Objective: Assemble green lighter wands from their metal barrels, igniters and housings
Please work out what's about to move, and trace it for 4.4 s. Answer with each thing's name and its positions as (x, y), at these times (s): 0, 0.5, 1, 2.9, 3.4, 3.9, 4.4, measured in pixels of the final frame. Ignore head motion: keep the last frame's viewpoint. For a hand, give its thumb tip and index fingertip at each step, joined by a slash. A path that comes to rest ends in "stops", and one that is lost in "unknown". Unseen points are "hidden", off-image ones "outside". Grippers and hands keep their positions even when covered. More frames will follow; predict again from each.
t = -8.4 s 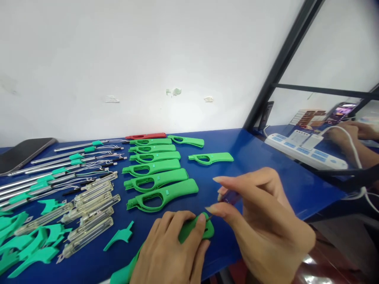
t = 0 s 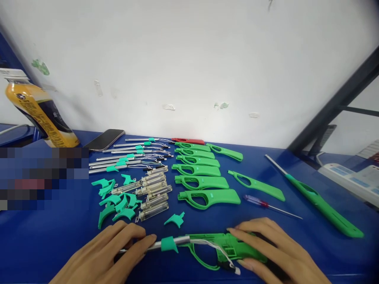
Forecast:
right hand: (243, 258)/(228, 228) (242, 256)/(229, 231) (241, 255)/(229, 231) (240, 253)/(233, 249) (241, 253)/(231, 250) (237, 250)/(230, 247) (237, 248)/(229, 245)

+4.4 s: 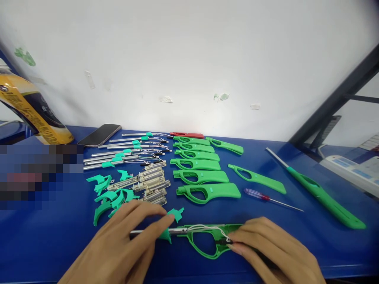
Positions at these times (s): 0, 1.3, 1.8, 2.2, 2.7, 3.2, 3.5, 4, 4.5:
metal barrel with teal collar and wired igniter: (165, 233) (143, 233) (142, 234) (141, 235) (139, 235) (141, 232) stops
teal plastic trigger: (176, 214) hidden (215, 241) stops
right hand: (237, 244)/(229, 240) (233, 240)/(231, 245) (234, 240)/(232, 243) (230, 238)/(232, 243) stops

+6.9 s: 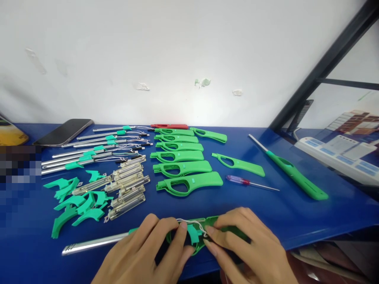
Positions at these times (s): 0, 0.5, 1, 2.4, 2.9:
metal barrel with teal collar and wired igniter: (126, 236) hidden hidden (104, 241) (102, 242)
right hand: (211, 237)/(207, 240) (201, 244)/(201, 224) (203, 239)/(199, 226) (200, 238)/(192, 222) (200, 238)/(193, 221)

